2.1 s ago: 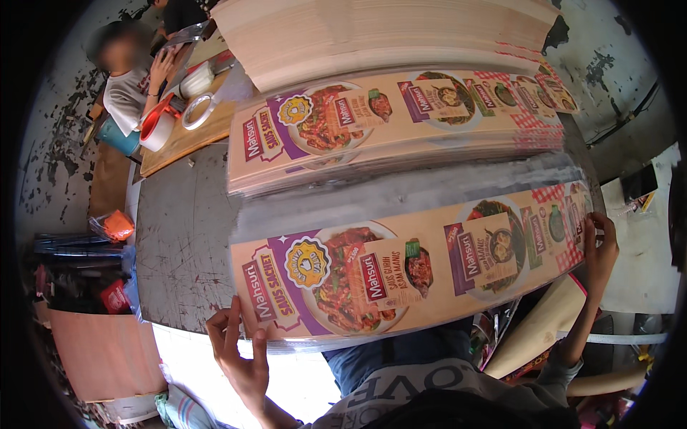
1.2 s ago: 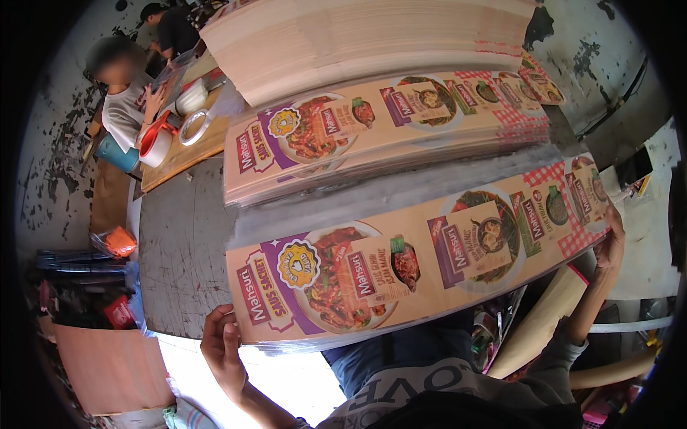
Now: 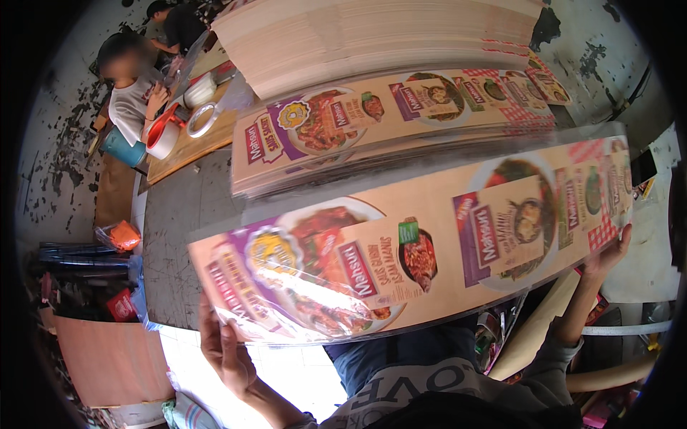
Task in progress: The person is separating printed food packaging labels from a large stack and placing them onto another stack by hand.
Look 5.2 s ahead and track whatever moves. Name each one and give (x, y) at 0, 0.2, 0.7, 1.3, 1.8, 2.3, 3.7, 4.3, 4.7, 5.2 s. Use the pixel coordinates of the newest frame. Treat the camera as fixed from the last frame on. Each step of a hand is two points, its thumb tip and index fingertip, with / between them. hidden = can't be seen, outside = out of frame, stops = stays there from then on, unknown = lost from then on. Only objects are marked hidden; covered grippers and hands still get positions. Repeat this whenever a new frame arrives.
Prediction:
printed Mahsuri label in clear sleeve: (438, 238) (414, 209) (392, 117) (396, 114) (398, 111) (390, 110) (382, 110) stops
left hand: (225, 327)/(205, 292) (192, 305)/(171, 269) (242, 192)/(223, 169) (241, 195)/(227, 173) (235, 193)/(226, 173) (241, 192)/(231, 173) (210, 368)/(201, 317) (234, 375)/(237, 318) (232, 369)/(241, 315) (234, 369)/(251, 318)
right hand: (628, 230)/(614, 198) (621, 184)/(608, 162) (556, 112)/(552, 105) (540, 122)/(545, 109) (538, 122)/(545, 110) (539, 121)/(549, 108) (546, 126)/(549, 111) stops

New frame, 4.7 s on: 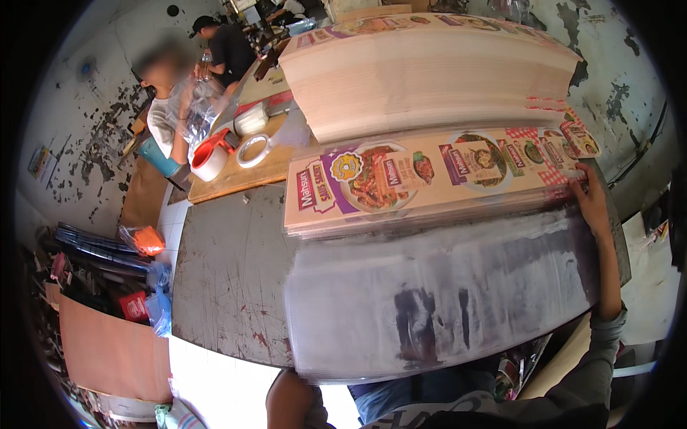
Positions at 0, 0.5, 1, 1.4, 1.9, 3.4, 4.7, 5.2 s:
left hand: (280, 406)/(292, 357) (283, 406)/(302, 360) (288, 405)/(311, 363) (294, 402)/(320, 362) (357, 332)/(342, 298) (345, 309)/(320, 276) (326, 307)/(324, 284) (321, 309)/(326, 295)

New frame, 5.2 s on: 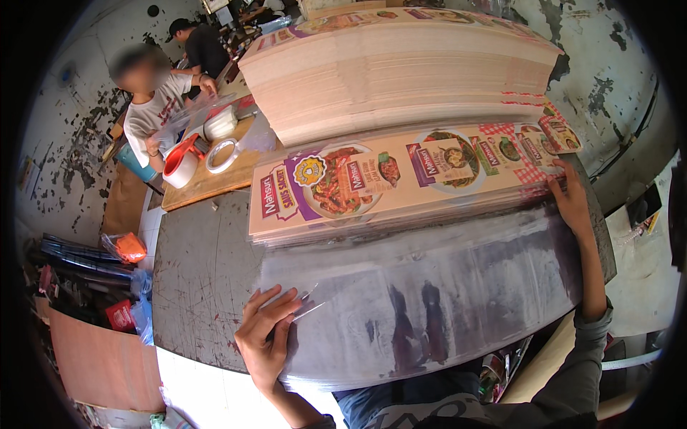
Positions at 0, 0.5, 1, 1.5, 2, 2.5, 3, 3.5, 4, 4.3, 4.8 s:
clear plastic sleeve: (424, 304) (423, 303) (425, 303) (425, 303) (424, 302) (423, 302) (423, 302) (421, 306) (423, 323) (425, 318) (426, 306)
left hand: (292, 315)/(295, 302) (277, 315)/(290, 301) (280, 313)/(283, 294) (288, 311)/(286, 296) (294, 309)/(285, 297) (291, 308)/(286, 299) (290, 310)/(287, 300) (320, 305)/(308, 287) (346, 303)/(331, 298) (345, 307)/(328, 301) (336, 289)/(324, 288)
right hand: (552, 178)/(556, 161) (552, 178)/(556, 161) (552, 178)/(557, 162) (554, 178)/(557, 160) (554, 178)/(557, 161) (553, 178)/(556, 161) (553, 178)/(556, 159) (444, 264)/(440, 234) (364, 301)/(364, 283) (390, 303)/(395, 289) (496, 282)/(501, 286)

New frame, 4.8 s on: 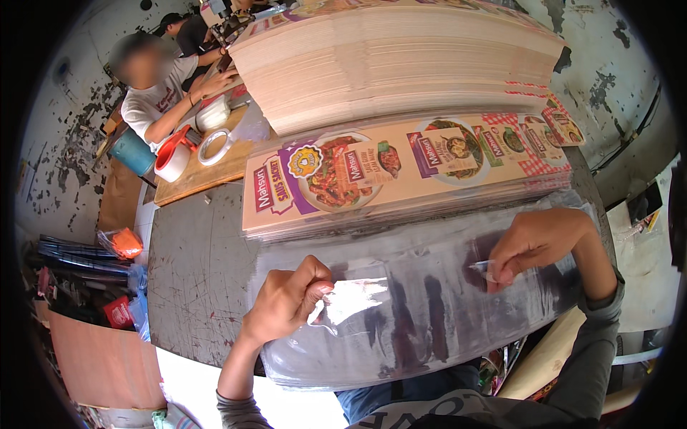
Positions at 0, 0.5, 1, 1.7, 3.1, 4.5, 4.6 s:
printed Mahsuri label: (403, 2) (403, 2) (396, 3) hidden (394, 194) (271, 204) (283, 201)
clear plastic sleeve: (426, 300) (425, 297) (426, 298) (423, 298) (422, 307) (414, 324) (414, 324)
left hand: (334, 286)/(322, 285) (339, 318)/(317, 297) (337, 310)/(321, 300) (339, 311)/(323, 300) (338, 308)/(325, 301) (331, 301)/(310, 302) (320, 303)/(297, 304)
right hand: (501, 279)/(505, 282) (494, 256)/(496, 264) (448, 11)/outside (459, 15)/(457, 6) (458, 215)/(440, 146) (228, 177)/(264, 144) (250, 181)/(285, 148)

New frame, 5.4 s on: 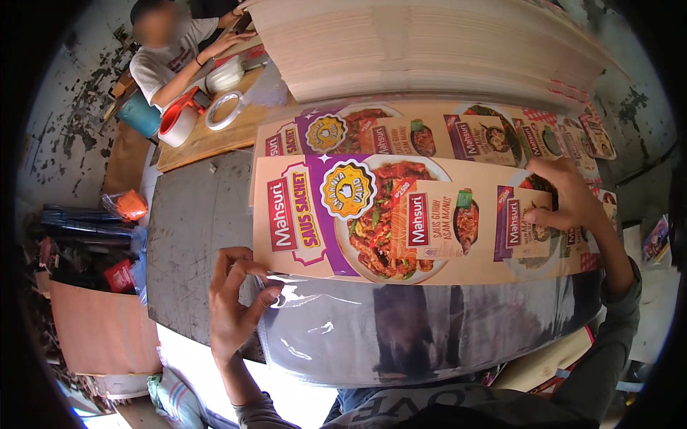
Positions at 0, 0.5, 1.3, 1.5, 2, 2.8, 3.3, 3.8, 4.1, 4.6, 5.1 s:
printed Mahsuri label: (472, 223) (476, 218) (479, 219) (477, 220) (476, 234) (470, 258) (469, 281) (468, 298) (468, 299) (468, 315) (468, 317)
clear plastic sleeve: (445, 320) (444, 320) (442, 322) (441, 323) (439, 323) (458, 327) (459, 323) (462, 319) stops
left hand: (282, 290)/(262, 277) (262, 273)/(245, 252) (249, 268)/(236, 265) (247, 267)/(236, 265) (246, 268)/(237, 268) (339, 289)/(304, 227) (326, 276)/(300, 237) (325, 287)/(299, 254) (322, 297)/(294, 258) (324, 296)/(291, 270) (317, 287)/(288, 274)
right hand: (527, 218)/(534, 185) (531, 210)/(535, 180) (534, 212)/(542, 178) (533, 212)/(540, 179) (529, 223)/(534, 189) (580, 226)/(582, 188) (589, 220)/(595, 210) (586, 230)/(596, 223) (587, 240)/(597, 223) (588, 243)/(601, 228) (586, 241)/(600, 235)

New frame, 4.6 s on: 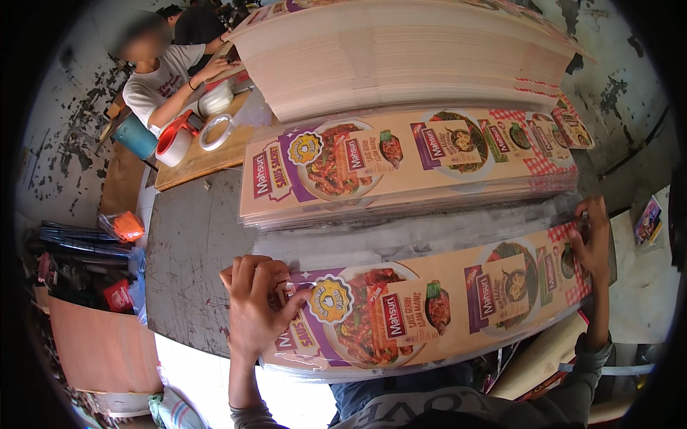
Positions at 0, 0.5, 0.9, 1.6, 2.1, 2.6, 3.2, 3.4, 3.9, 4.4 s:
printed Mahsuri label: (448, 307) (448, 309) (447, 309) (447, 311) (448, 309) (449, 324) (443, 319) (445, 319) (445, 320) (423, 219)
clear plastic sleeve: (444, 313) (446, 312) (445, 310) (445, 310) (446, 307) (447, 320) (444, 316) (446, 316) (445, 317) (423, 217)
left hand: (311, 296)/(279, 272) (303, 288)/(276, 276) (286, 282)/(269, 280) (281, 276)/(270, 278) (250, 286)/(246, 277) (235, 287)/(233, 283) (231, 278)/(243, 275) (236, 279)/(247, 279) (232, 278)/(245, 279) (190, 204)/(205, 185)
right hand: (569, 229)/(582, 214) (567, 228)/(582, 220) (579, 221)/(591, 217) (581, 213)/(591, 216) (586, 218)/(600, 210) (600, 230)/(614, 231) (601, 225)/(608, 218) (620, 229)/(602, 213) (624, 275)/(606, 244) (624, 170)/(612, 146)

